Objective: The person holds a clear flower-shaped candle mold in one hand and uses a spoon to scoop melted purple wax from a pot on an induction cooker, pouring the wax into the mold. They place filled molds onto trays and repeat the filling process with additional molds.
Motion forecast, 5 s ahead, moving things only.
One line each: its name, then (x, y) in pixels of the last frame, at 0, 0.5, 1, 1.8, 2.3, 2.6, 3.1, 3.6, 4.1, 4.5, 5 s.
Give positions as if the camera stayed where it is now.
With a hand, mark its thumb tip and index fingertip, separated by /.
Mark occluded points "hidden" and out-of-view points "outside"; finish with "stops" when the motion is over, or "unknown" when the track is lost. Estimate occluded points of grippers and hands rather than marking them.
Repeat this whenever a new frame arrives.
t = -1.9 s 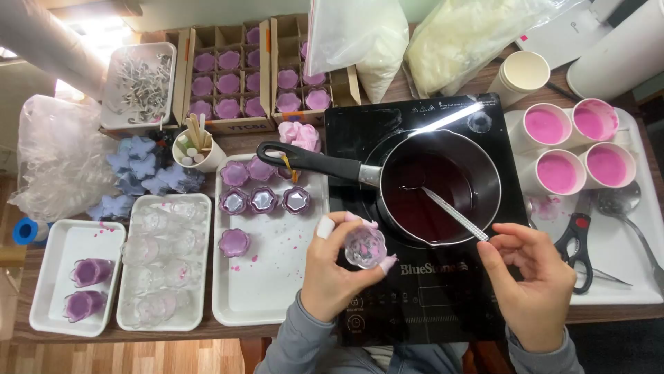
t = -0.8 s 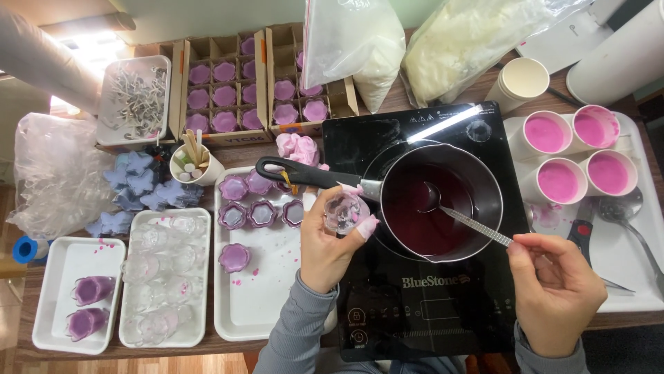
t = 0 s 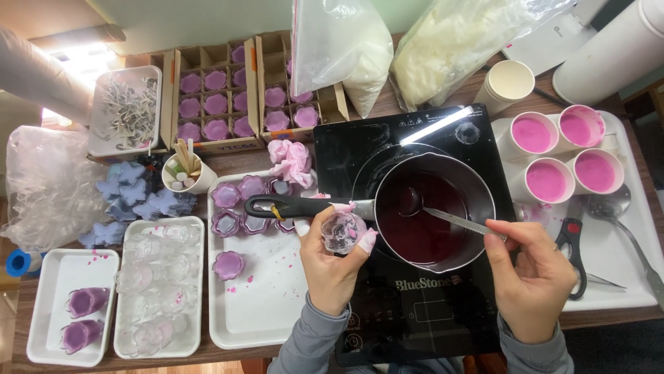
clear flower-shaped candle mold: (342, 232) (339, 231) (337, 232) (337, 237) (339, 236) (329, 223) (328, 210) (336, 237) (387, 223) (406, 209) (420, 214)
metal spoon with textured handle: (452, 219) (469, 223) (482, 225) (494, 214) (469, 232) (466, 225) (476, 212) (487, 208) (512, 200) (529, 193) (520, 200)
left hand: (372, 237)/(351, 211) (373, 234)/(347, 205) (373, 237)/(343, 203) (372, 242)/(341, 208) (377, 241)/(344, 206) (362, 228)/(335, 196) (355, 214)/(337, 186) (371, 256)/(328, 198) (404, 247)/(381, 195) (416, 230)/(397, 183) (430, 227)/(408, 183)
right hand: (488, 234)/(494, 219) (530, 232)/(525, 226) (549, 218)/(543, 212) (540, 207)/(529, 210) (526, 216)/(512, 212) (531, 215)/(513, 211) (547, 206)/(529, 207) (559, 204)/(540, 207) (594, 204)/(577, 208) (626, 198)/(601, 207) (622, 201)/(597, 204)

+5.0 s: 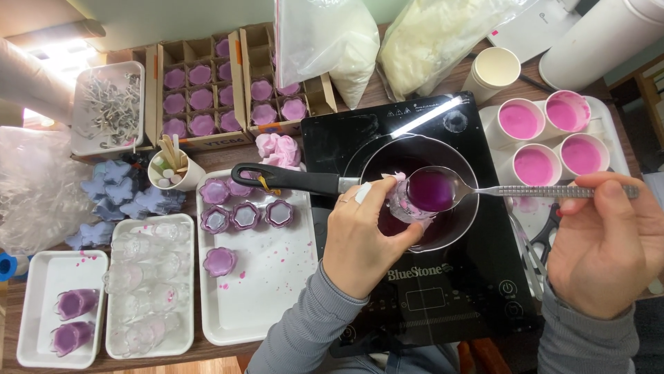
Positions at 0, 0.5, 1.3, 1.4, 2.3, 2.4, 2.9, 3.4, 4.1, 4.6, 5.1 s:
clear flower-shaped candle mold: (409, 208) (408, 206) (370, 212) (369, 214) (368, 213) (370, 213) (390, 208) (403, 207) (398, 209) (371, 205) (369, 210)
metal spoon with textured handle: (508, 191) (509, 218) (483, 188) (474, 190) (456, 205) (462, 199) (506, 171) (485, 185) (487, 201) (474, 182) (447, 210)
left hand: (419, 221)/(397, 178) (418, 221)/(395, 180) (374, 235)/(352, 191) (373, 236)/(349, 193) (377, 235)/(349, 194) (378, 234)/(350, 192) (392, 231)/(375, 184) (405, 226)/(384, 183) (403, 226)/(379, 183) (383, 227)/(355, 184) (380, 230)/(348, 190)
right hand: (607, 190)/(582, 193) (635, 252)/(602, 233) (549, 173)/(531, 180) (532, 175)/(516, 181) (520, 192)/(503, 189) (532, 187)/(517, 188) (605, 167)/(585, 174) (583, 175)/(555, 179) (593, 204)/(572, 201) (532, 188)/(522, 185) (490, 205)/(480, 201)

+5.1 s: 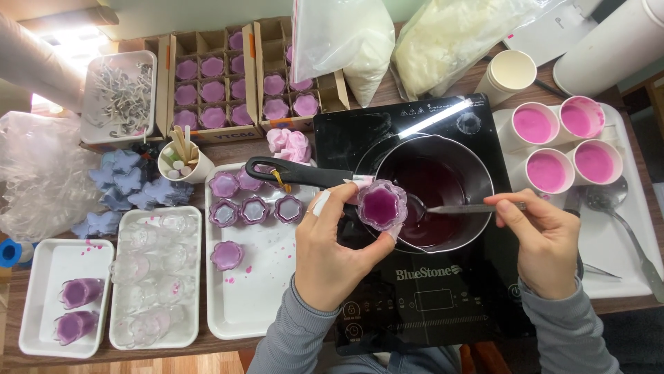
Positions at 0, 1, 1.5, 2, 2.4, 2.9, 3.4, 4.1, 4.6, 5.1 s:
clear flower-shaped candle mold: (382, 206) (394, 202) (408, 200) (408, 199) (404, 202) (393, 202) (390, 204) (390, 205) (405, 206) (409, 203)
metal spoon with textured handle: (456, 209) (503, 178) (504, 179) (499, 202) (495, 197) (478, 182) (453, 214) (475, 199) (517, 176) (495, 196)
left hand: (392, 226)/(361, 185) (399, 227)/(376, 181) (416, 220)/(396, 176) (415, 218)/(393, 176) (411, 222)/(391, 177) (398, 226)/(378, 178) (396, 229)/(374, 182) (398, 228)/(375, 180) (410, 229)/(391, 185) (416, 221)/(391, 182)
right hand: (501, 205)/(490, 201) (592, 183)/(575, 180) (605, 179)/(584, 182) (609, 211)/(595, 206) (598, 206)/(581, 207) (536, 187)/(524, 185) (497, 206)/(487, 202) (549, 194)/(531, 194) (614, 181)/(593, 185) (597, 193)/(572, 193)

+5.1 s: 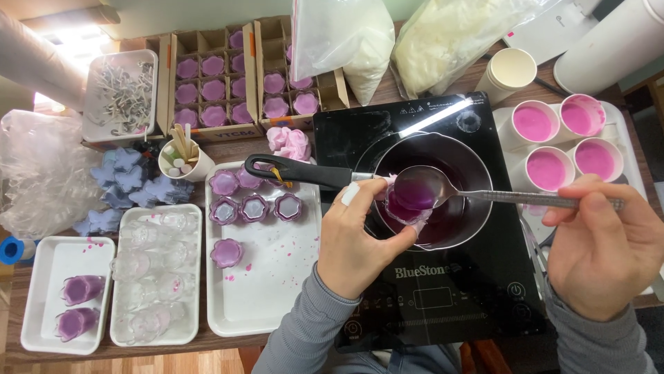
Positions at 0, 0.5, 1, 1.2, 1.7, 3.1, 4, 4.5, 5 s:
clear flower-shaped candle mold: (408, 204) (403, 204) (392, 207) (388, 206) (387, 207) (406, 202) (395, 202) (389, 201) (385, 201)
metal spoon with textured handle: (494, 196) (493, 218) (499, 175) (464, 188) (447, 220) (493, 187) (490, 172) (448, 203) (453, 202)
left hand: (414, 222)/(390, 182) (408, 225)/(388, 180) (397, 231)/(376, 187) (395, 230)/(372, 186) (394, 230)/(371, 186) (413, 222)/(393, 178) (401, 224)/(378, 180) (393, 226)/(370, 181) (393, 225)/(365, 182)
right hand: (596, 194)/(571, 194) (612, 258)/(590, 246) (590, 185)/(560, 180) (523, 193)/(507, 189) (493, 211)/(478, 207) (595, 187)/(568, 191) (568, 178)/(548, 178) (491, 202)/(477, 195) (520, 194)/(501, 192)

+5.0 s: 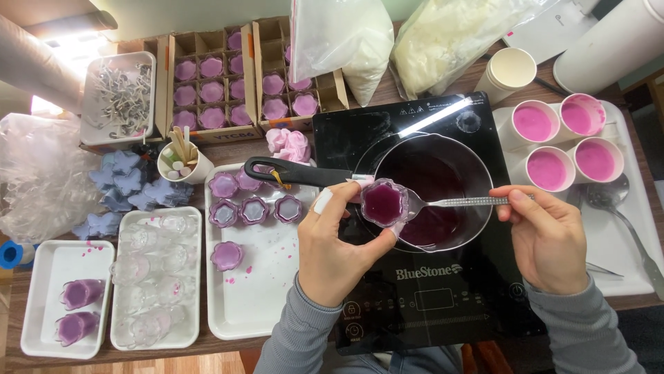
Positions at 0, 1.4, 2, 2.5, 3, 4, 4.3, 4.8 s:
clear flower-shaped candle mold: (384, 203) (403, 204) (390, 200) (389, 199) (388, 201) (407, 203) (405, 202) (400, 201)
metal spoon with textured handle: (452, 203) (485, 219) (480, 178) (445, 212) (461, 195) (492, 197) (492, 213) (500, 171)
left hand: (392, 227)/(363, 184) (407, 226)/(387, 179) (394, 224)/(373, 178) (394, 223)/(373, 177) (393, 225)/(371, 177) (410, 224)/(389, 180) stops
right hand: (519, 194)/(500, 193) (579, 238)/(565, 238) (546, 179)/(531, 177) (491, 202)/(475, 200) (532, 186)/(513, 183) (593, 197)/(565, 197) (599, 240)/(583, 227) (584, 176)/(563, 174)

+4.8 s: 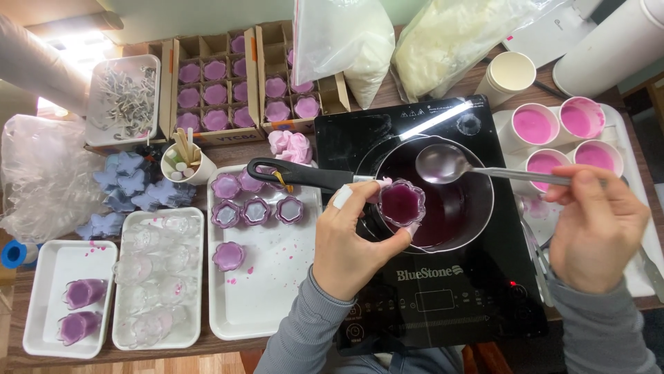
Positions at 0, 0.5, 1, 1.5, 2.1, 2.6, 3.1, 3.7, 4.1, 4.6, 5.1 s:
metal spoon with textured handle: (500, 173) (448, 200) (453, 205) (497, 176) (487, 187) (485, 222) (512, 170) (448, 212) (456, 209) (499, 176) (491, 184)
right hand: (584, 179)/(563, 178) (492, 196)/(480, 192) (517, 195)/(499, 192) (584, 177)/(565, 178) (584, 179)/(559, 182) (565, 234)/(560, 243) (606, 183)/(584, 188) (494, 206)/(481, 203) (520, 201)/(501, 199) (590, 180)/(567, 182) (592, 181)/(565, 181)

